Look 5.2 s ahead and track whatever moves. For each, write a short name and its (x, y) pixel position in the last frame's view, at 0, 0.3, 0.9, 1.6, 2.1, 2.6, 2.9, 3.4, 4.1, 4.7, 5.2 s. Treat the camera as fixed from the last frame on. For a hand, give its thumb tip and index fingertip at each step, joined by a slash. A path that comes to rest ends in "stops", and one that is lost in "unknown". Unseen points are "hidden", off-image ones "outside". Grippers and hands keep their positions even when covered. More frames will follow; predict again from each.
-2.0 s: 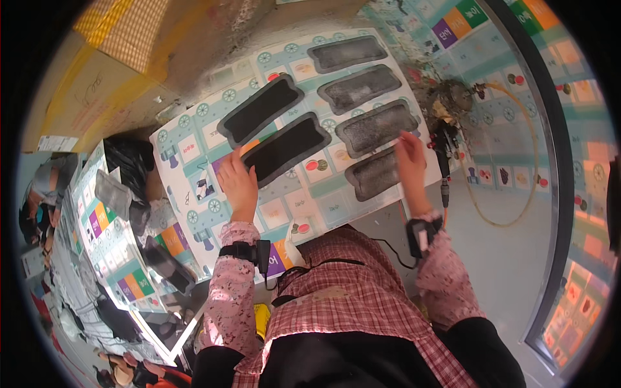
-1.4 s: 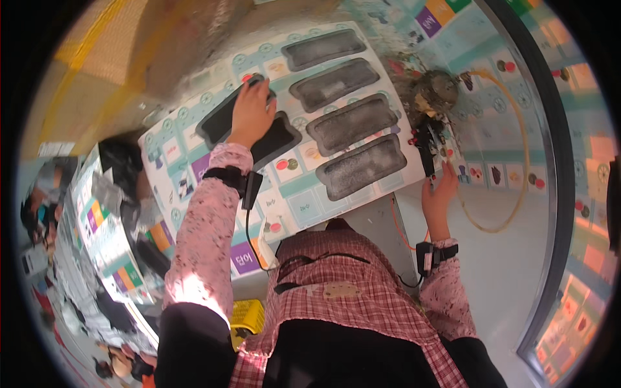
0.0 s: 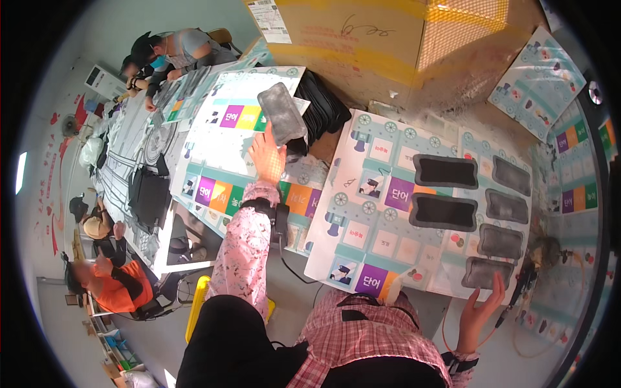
gray-coated black fabric pad: (281, 113) (281, 113) (278, 106) (171, 144) (135, 140) (133, 151) (137, 145) (143, 120) (140, 123) (164, 144) (159, 146)
left hand: (281, 148)/(269, 122) (292, 141)/(289, 115) (282, 119)/(283, 103) (140, 117)/(137, 107) (111, 131)/(108, 120) (112, 139)/(107, 128) (118, 131)/(114, 121) (134, 124)/(129, 113) (127, 115)/(125, 106) (179, 163)/(176, 152) (171, 157)/(167, 150)
right hand: (482, 291)/(497, 274) (481, 287)/(496, 269) (470, 267)/(477, 247) (477, 261)/(487, 242) (472, 285)/(495, 275) (485, 270)/(503, 254) (480, 265)/(500, 252) (437, 259)/(453, 235) (406, 252)/(427, 231) (384, 263)/(397, 236) (386, 267)/(401, 243)

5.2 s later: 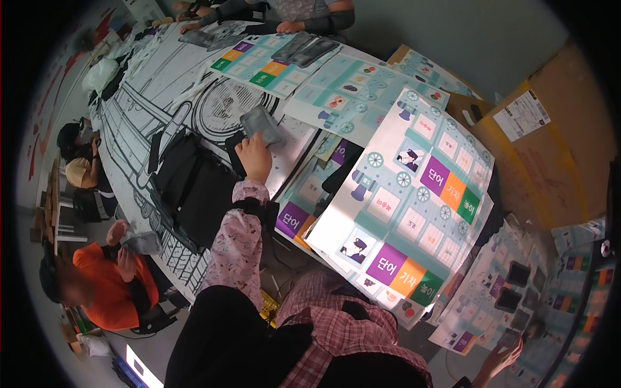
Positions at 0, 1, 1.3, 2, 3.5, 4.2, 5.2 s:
gray-coated black fabric pad: (262, 128) (300, 149) (300, 149) (300, 149) hidden hidden hidden
stack of black fabric pads: (430, 308) (430, 308) (430, 308) (430, 290) (467, 311) (455, 300) (456, 305)
left hand: (265, 147)/(263, 135) (320, 144)/(327, 129) (421, 218)/(438, 208) (427, 293)/(433, 290) (458, 310)/(461, 305) (449, 301)/(452, 288) (438, 289)/(447, 272)
right hand: (507, 344)/(522, 334) (496, 349)/(511, 339) (484, 336)/(494, 330) (419, 309)/(422, 302) (473, 319)/(464, 319) (496, 323)/(498, 317) (457, 317)/(472, 304)

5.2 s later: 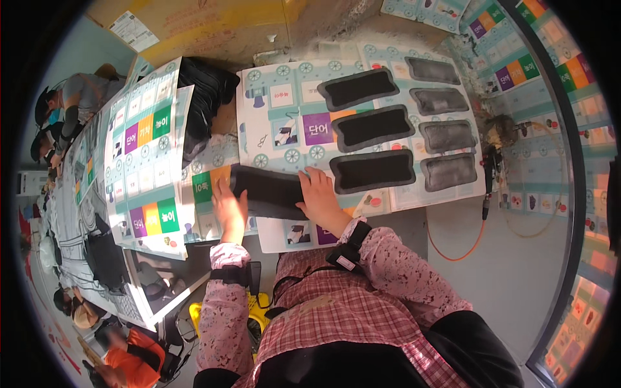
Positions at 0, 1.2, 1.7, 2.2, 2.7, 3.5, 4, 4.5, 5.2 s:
black fabric pad with gray border: (269, 190) (234, 70) (349, 56) (349, 60) (344, 51) stops
black spray gun with red knobs: (491, 165) (491, 165) (491, 165) (491, 165) (491, 165) (492, 165) (485, 127) (493, 95) (449, 41)
left hand: (242, 195)/(222, 175) (209, 66)/(197, 42) (354, 45)/(360, 35) (354, 54)/(358, 40) (299, 71)/(293, 56) (313, 247)/(310, 236) (351, 238)/(348, 227) (288, 210)/(286, 195) (364, 204)/(368, 196)
right hand: (301, 204)/(300, 177) (299, 207)/(298, 190) (408, 203)/(407, 192) (426, 198)/(425, 188) (488, 192)/(491, 183) (484, 174)/(493, 172) (475, 128)/(468, 137) (486, 95)/(475, 101) (435, 38)/(439, 62)

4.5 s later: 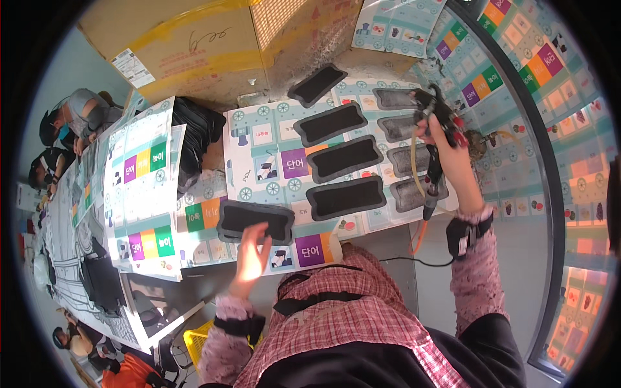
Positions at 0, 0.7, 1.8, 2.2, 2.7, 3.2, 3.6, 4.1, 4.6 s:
black spray gun with red knobs: (439, 116) (399, 73) (389, 81) (401, 79) (390, 78) (396, 123) (390, 125) (380, 140) (395, 128)
left hand: (269, 239)/(266, 226) (334, 230)/(338, 223) (315, 230)/(319, 224) (314, 232)/(317, 224) (312, 233)/(316, 227) (317, 233)/(321, 227) (311, 239)/(315, 234) (299, 233)/(308, 239) (303, 235)/(310, 239)
right hand: (432, 118)/(425, 125) (386, 73)/(392, 94) (381, 85)/(390, 104) (392, 80)/(400, 101) (382, 80)/(390, 102) (391, 130)/(396, 151) (381, 136)/(391, 159) (373, 146)/(383, 165) (384, 132)/(395, 154)

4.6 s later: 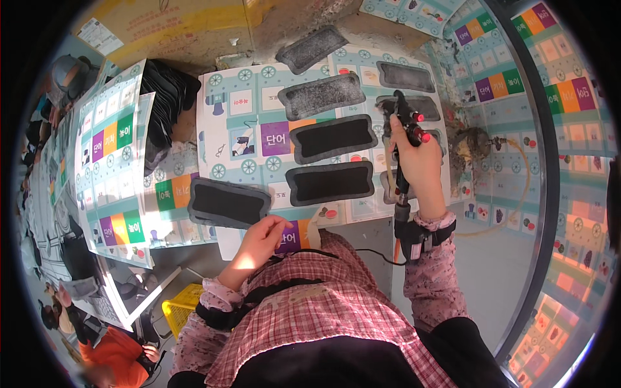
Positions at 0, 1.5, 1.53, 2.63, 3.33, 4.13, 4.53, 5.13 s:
black spray gun with red knobs: (407, 120) (403, 180) (399, 182) (413, 181) (399, 224) (329, 256) (349, 261) (394, 245)
left hand: (283, 224)/(290, 228) (284, 245)/(290, 242) (284, 245)/(291, 241) (288, 249)/(291, 247) (289, 275)/(292, 271) (276, 290)/(282, 285) stops
right hand: (392, 122)/(398, 148) (391, 177)/(394, 191) (385, 181)/(388, 194) (403, 176)/(403, 192) (389, 221)/(392, 226) (323, 246)/(337, 244) (343, 254)/(355, 258) (382, 240)/(387, 243)

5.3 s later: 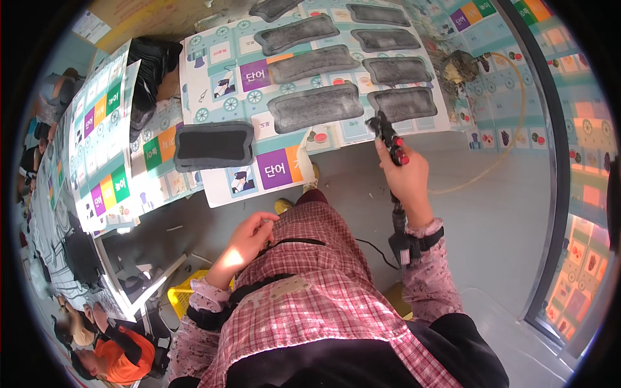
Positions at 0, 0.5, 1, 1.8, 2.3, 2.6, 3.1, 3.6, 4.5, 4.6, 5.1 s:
black fabric pad with gray border: (277, 7) (277, 7) (277, 7) (277, 7) (284, 1) (286, 2) (289, 3) outside outside outside (207, 10)
black spray gun with red knobs: (389, 139) (452, 125) (448, 100) (432, 47) hidden hidden hidden hidden hidden hidden hidden
teal Korean word poster sheet: (100, 147) (100, 147) (100, 147) (100, 147) (100, 135) (102, 134) (103, 135) (100, 131) (115, 144) (116, 145) (94, 141)
left hand: (270, 225)/(276, 221) (281, 203)/(287, 200) (205, 139)/(197, 130) (134, 142)/(107, 129) (126, 135)/(104, 118) (126, 135)/(104, 117) (125, 138)/(106, 122) (115, 135)/(107, 119) (155, 125)/(123, 119) (157, 131)/(126, 124) (130, 145)/(113, 124)
right hand: (378, 144)/(386, 152) (437, 130)/(449, 133) (440, 116)/(446, 107) (308, 14)/(311, 11) (259, 19)/(266, 15) (260, 19)/(265, 15) (269, 14)/(275, 10) outside outside outside outside

